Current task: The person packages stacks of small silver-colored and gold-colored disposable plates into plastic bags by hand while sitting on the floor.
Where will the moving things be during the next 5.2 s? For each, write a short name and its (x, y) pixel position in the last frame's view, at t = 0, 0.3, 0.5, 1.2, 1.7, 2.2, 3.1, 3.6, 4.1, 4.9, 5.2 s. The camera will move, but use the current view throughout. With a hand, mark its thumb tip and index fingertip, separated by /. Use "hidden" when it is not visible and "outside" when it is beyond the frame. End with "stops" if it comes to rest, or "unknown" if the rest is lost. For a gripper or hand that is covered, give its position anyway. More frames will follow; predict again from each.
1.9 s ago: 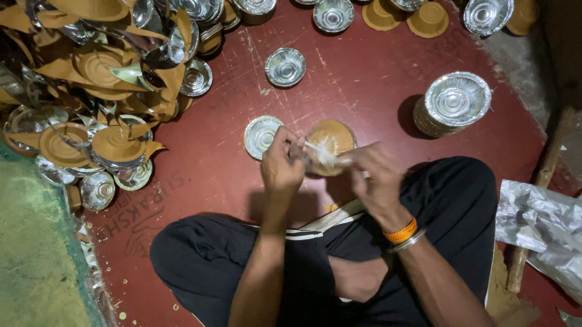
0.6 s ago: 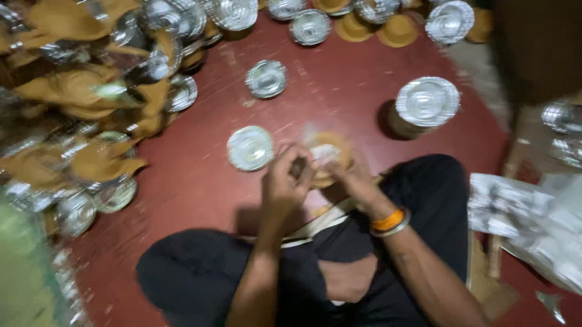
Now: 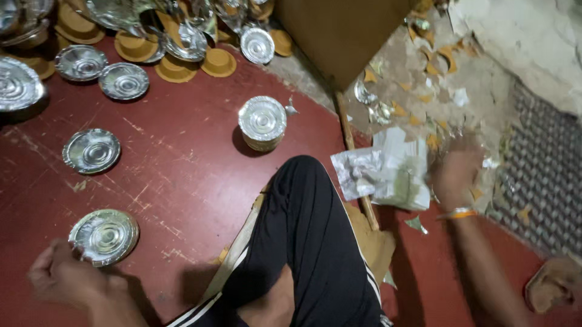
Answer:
stack of silver and gold plates: (103, 236) (103, 236) (161, 227) (164, 224) (157, 231) (160, 232) (155, 238) (156, 241) (168, 238) (202, 260) (202, 260)
clear plastic bag: (359, 173) (359, 173) (359, 173) (359, 173) (359, 173) (359, 173) (359, 173) (359, 173) (359, 173) (362, 185) (238, 205)
left hand: (63, 245)/(65, 247) (123, 245)/(110, 246) (151, 240)/(140, 234) (151, 263)/(102, 235) (136, 267)/(80, 247) (135, 260)/(86, 242) (135, 260)/(93, 242) (138, 261)/(101, 239) (153, 261)/(124, 230) (162, 233)/(145, 219) (174, 239)/(191, 222)
right hand: (436, 154)/(456, 138) (227, 187)/(221, 165) (171, 217)/(167, 194) (175, 228)/(162, 233) (167, 234)/(157, 241) (190, 235)/(159, 226) (186, 234)/(156, 228) (177, 238)/(156, 233) (180, 231)/(171, 224) (356, 196)/(363, 189) (244, 219)/(241, 214)

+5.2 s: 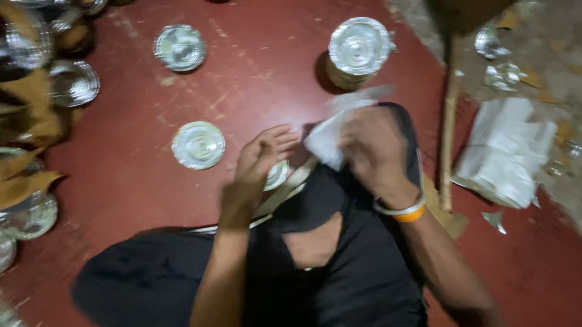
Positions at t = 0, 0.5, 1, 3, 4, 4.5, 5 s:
stack of silver and gold plates: (276, 174) (276, 174) (276, 174) (276, 174) (282, 122) (289, 164) (295, 154)
clear plastic bag: (340, 127) (258, 155) (246, 154) (277, 141) (290, 121) (283, 150) (287, 141)
left hand: (270, 138)/(287, 128) (252, 135)/(258, 129) (264, 136)/(256, 148) (273, 133)/(279, 133) (267, 121)/(263, 128) (289, 128)/(283, 124) (265, 113)/(267, 133)
right hand: (348, 144)/(349, 137) (277, 135)/(283, 130) (268, 143)/(268, 137) (296, 144)/(289, 106) (318, 128)/(314, 120) (292, 142)/(287, 139) (301, 118)/(300, 116)

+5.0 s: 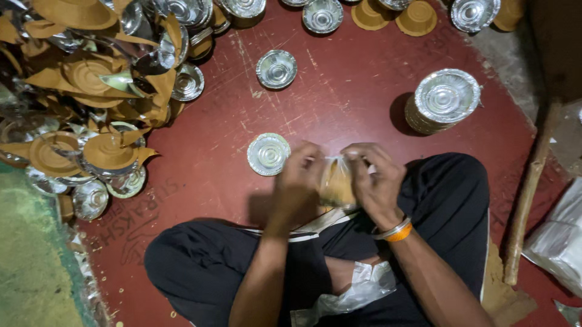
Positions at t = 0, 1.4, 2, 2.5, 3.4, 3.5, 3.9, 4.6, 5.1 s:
stack of silver and gold plates: (268, 153) (268, 153) (268, 153) (268, 153) (268, 153) (268, 153) (268, 153) (261, 187) (443, 103)
left hand: (317, 144)/(315, 161) (327, 155)/(323, 153) (327, 157)/(324, 155) (336, 158)/(328, 160) (325, 316)/(318, 260) outside/(308, 292) outside/(304, 286) (321, 246)/(302, 240) (308, 196)/(300, 203)
right hand: (349, 154)/(348, 151) (329, 165)/(329, 153) (330, 167)/(326, 159) (347, 147)/(345, 145) (453, 160)/(453, 150) (361, 166)/(357, 146) (335, 140)/(330, 130) (268, 187)/(267, 175) (453, 100)/(476, 81)

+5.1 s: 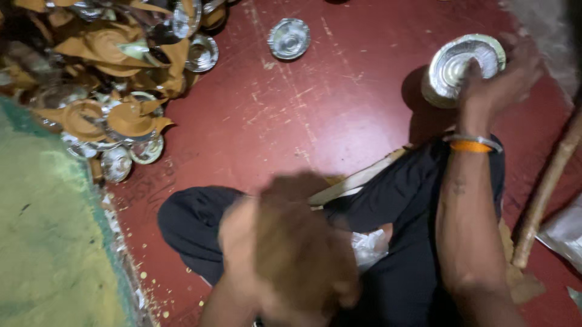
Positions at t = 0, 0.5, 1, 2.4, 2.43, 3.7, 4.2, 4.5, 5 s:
stack of silver and gold plates: (466, 66) (465, 56) (339, 112) (318, 96) (318, 96) (316, 96) (316, 98) (321, 98) (338, 149)
left hand: (308, 132)/(300, 138) (325, 111)/(318, 101) (338, 122)/(320, 90) (316, 101)/(280, 70) (315, 102)/(280, 70) (316, 101)/(280, 68) (317, 102)/(282, 70) (321, 108)/(290, 69) (286, 101)/(258, 83)
right hand: (475, 59)/(502, 37) (489, 46)/(500, 37) (355, 92)/(355, 78) (344, 108)/(337, 108) (343, 109)/(338, 110) (336, 109)/(336, 98) (339, 113)/(336, 99) (341, 109)/(344, 96) (335, 183)/(340, 158)

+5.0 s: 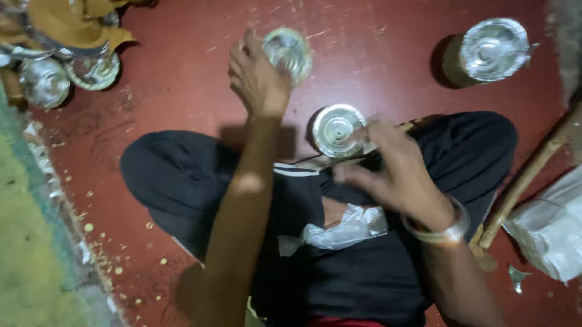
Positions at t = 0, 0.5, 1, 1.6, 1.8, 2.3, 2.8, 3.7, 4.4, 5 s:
stack of silver and gold plates: (338, 131) (338, 131) (338, 131) (338, 131) (338, 131) (338, 131) (338, 131) (340, 105) (347, 91) (347, 139)
clear plastic bag: (340, 232) (407, 76) (353, 73) (334, 101) (335, 111) (333, 111) (335, 115) (347, 99) (355, 86) (350, 126)
left hand: (284, 67)/(252, 38) (312, 70)/(327, 73) (337, 64)/(326, 53) (337, 77)/(348, 80) (332, 73)/(335, 73) (337, 82)/(333, 84) (311, 67)/(322, 73) (316, 89)/(320, 86) (337, 88)/(331, 87) (356, 91)/(352, 94)
right hand: (341, 180)/(352, 153) (384, 100)/(382, 78) (361, 80)/(368, 83) (354, 98)/(367, 67) (352, 94)/(355, 89) (348, 96)/(348, 95) (374, 95)/(365, 94) (386, 105)/(377, 91) (374, 91)/(383, 89) (357, 96)/(356, 93)

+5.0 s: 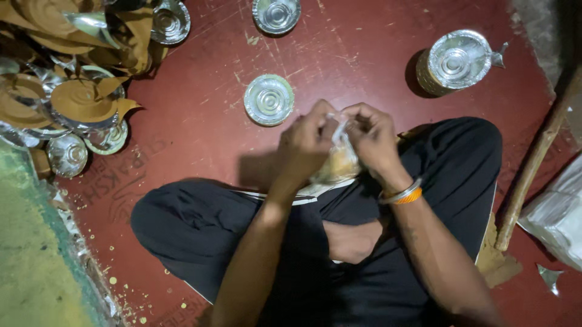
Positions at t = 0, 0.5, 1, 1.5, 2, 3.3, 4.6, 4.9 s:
stack of silver and gold plates: (337, 161) (340, 157) (336, 149) (335, 124) (330, 158) hidden hidden hidden
stack of silver and gold plates: (269, 100) (269, 100) (269, 100) (269, 100) (269, 100) (291, 86) (320, 103) (320, 104)
clear plastic bag: (337, 149) (342, 148) (337, 140) (334, 130) (335, 144) hidden hidden hidden
left hand: (338, 117)/(336, 119) (348, 122)/(343, 119) (331, 112)/(326, 118) (329, 113)/(331, 123) (324, 119)/(324, 120) (287, 94)/(285, 96) (311, 123)/(286, 75) (313, 119)/(288, 74)
right hand: (343, 119)/(341, 116) (347, 116)/(342, 113) (348, 122)/(341, 112) (347, 130)/(343, 122) (331, 140)/(334, 129) (415, 102)/(424, 78) (360, 126)/(352, 99) (352, 121)/(355, 116)

